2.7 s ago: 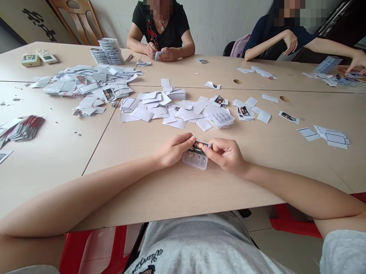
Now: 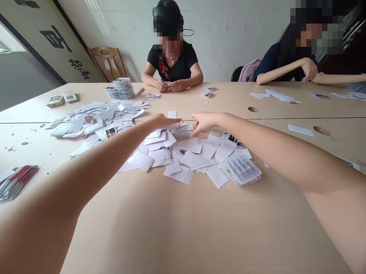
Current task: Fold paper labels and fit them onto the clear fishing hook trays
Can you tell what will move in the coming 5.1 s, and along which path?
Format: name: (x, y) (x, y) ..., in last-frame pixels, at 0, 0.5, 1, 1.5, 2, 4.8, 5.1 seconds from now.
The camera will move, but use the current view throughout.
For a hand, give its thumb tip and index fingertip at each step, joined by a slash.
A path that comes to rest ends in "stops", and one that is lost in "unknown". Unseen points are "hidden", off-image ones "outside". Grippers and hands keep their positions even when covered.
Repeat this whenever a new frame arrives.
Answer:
neat stack of folded white labels: (183, 130) (183, 128) (184, 128) (183, 130) (183, 129) (194, 127) (194, 127)
left hand: (182, 123)/(169, 121) (181, 131)/(177, 128) (184, 135)/(178, 126) (184, 136)/(179, 128) (181, 136)/(181, 125) (185, 127)/(183, 123) (190, 125)/(186, 116)
right hand: (191, 138)/(189, 120) (194, 135)/(191, 113) (192, 124)/(182, 121) (186, 129)/(186, 130) (180, 132)/(182, 123) (250, 190)/(219, 156) (247, 181)/(219, 159)

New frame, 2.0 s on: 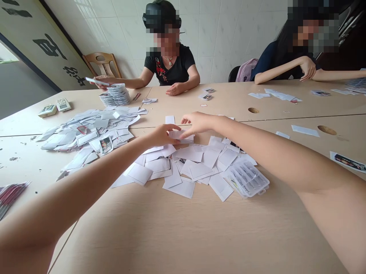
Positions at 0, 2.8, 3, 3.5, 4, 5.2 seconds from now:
stack of clear hook trays: (247, 177) (247, 177) (247, 178) (248, 178) (279, 196) hidden
small pile of black printed labels: (278, 155) (278, 155) (278, 155) (278, 155) (278, 155) (270, 164)
neat stack of folded white labels: (182, 136) (194, 135) stops
left hand: (181, 143)/(180, 131) (184, 133)/(182, 129) (190, 131)/(185, 122) (200, 136)/(191, 129) (214, 141)/(210, 127) (240, 193)/(245, 182)
right hand: (180, 139)/(181, 129) (260, 203)/(223, 166) (255, 193)/(223, 168) (257, 193)/(222, 168) (293, 210)/(253, 185) (283, 202)/(262, 178)

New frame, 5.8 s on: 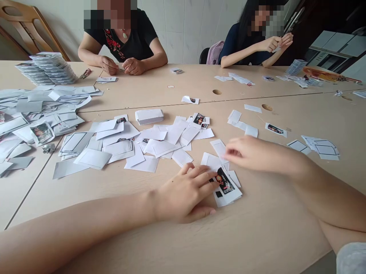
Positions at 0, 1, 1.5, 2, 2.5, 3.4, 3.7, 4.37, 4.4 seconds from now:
thin bunch of folded white labels: hidden (231, 162) (234, 136) (230, 142) (228, 143) (218, 148) (227, 143) (202, 164) (201, 164)
folded white label: (219, 148) (219, 148) (219, 148) (219, 148) (219, 148) (198, 157) (196, 154) hidden hidden
left hand: (215, 213)/(225, 188) (214, 211)/(220, 190) (212, 208)/(216, 188) (213, 207)/(213, 191) (218, 202)/(216, 190) (198, 154)/(198, 168) (193, 150)/(196, 160) (201, 162)/(201, 170) (200, 162)/(199, 170)
right hand: (223, 156)/(232, 163) (240, 170)/(244, 166) (237, 145)/(240, 143) (233, 153)/(228, 142) (232, 153)/(230, 144) (209, 158)/(205, 140) (224, 137)/(207, 141) (207, 159)/(199, 137) (207, 158)/(199, 139)

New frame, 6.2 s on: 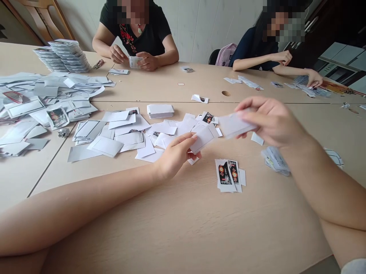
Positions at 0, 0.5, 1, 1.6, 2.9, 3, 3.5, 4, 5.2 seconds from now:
thin bunch of folded white labels: (203, 138) (207, 151) (207, 152) (210, 145) (218, 153) (214, 161) (172, 171) (172, 177) (177, 176)
folded white label: (257, 139) (257, 139) (257, 139) hidden (255, 110) (224, 128) hidden hidden hidden
left hand: (198, 136)/(203, 146) (207, 144)/(204, 158) (207, 145)/(199, 160) (203, 141)/(203, 141) (203, 156)/(204, 155) (197, 163)/(199, 164) (164, 172)/(160, 173) (164, 184)/(171, 173) (165, 179)/(171, 175)
right hand: (236, 114)/(236, 113) (215, 134)/(218, 134) unknown

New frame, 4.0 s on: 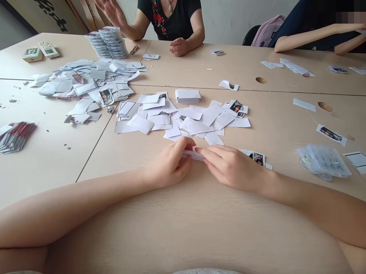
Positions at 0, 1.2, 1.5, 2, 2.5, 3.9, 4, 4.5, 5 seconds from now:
thin bunch of folded white labels: (194, 155) (199, 156) (196, 155) (188, 172) (189, 163) (184, 181) (182, 184) (188, 159) (196, 160)
folded white label: (141, 124) (141, 124) (141, 124) (142, 126) (180, 131) hidden hidden hidden hidden
folded white label: hidden hidden hidden hidden hidden (145, 119) (163, 145) hidden hidden
left hand: (186, 160)/(194, 152) (188, 156)/(194, 153) (189, 156)/(192, 156) (142, 129)/(151, 121) (172, 136)/(166, 131) (143, 114)/(151, 112) (165, 136)/(174, 123) (189, 166)/(195, 156) (187, 166)/(198, 161)
right hand: (208, 162)/(199, 158) (211, 164)/(209, 165) (209, 160)/(210, 164) (204, 170)/(204, 176) (202, 164)/(201, 166) (202, 176)/(195, 177) (199, 177)/(195, 179) (200, 165)/(195, 164) (196, 171)/(197, 137)

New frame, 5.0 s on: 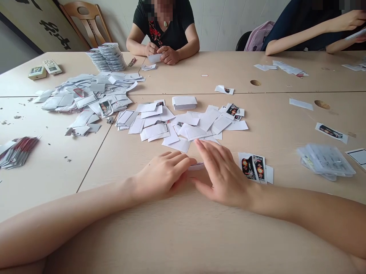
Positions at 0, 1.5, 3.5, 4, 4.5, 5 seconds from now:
thin bunch of folded white labels: (196, 166) (198, 175) (202, 177) (204, 180) (203, 171) (200, 171)
folded white label: hidden hidden (241, 126) (241, 124) (203, 150) hidden
left hand: (186, 173)/(197, 167) (184, 175)/(200, 173) (188, 175)/(196, 176) (188, 176)/(197, 179) (186, 172)/(195, 174) (189, 170)/(196, 168)
right hand: (196, 177)/(194, 144) (230, 152)/(231, 142) (233, 127)/(244, 121) (243, 136)/(248, 124) (203, 154)/(204, 151) (213, 130)/(206, 127)

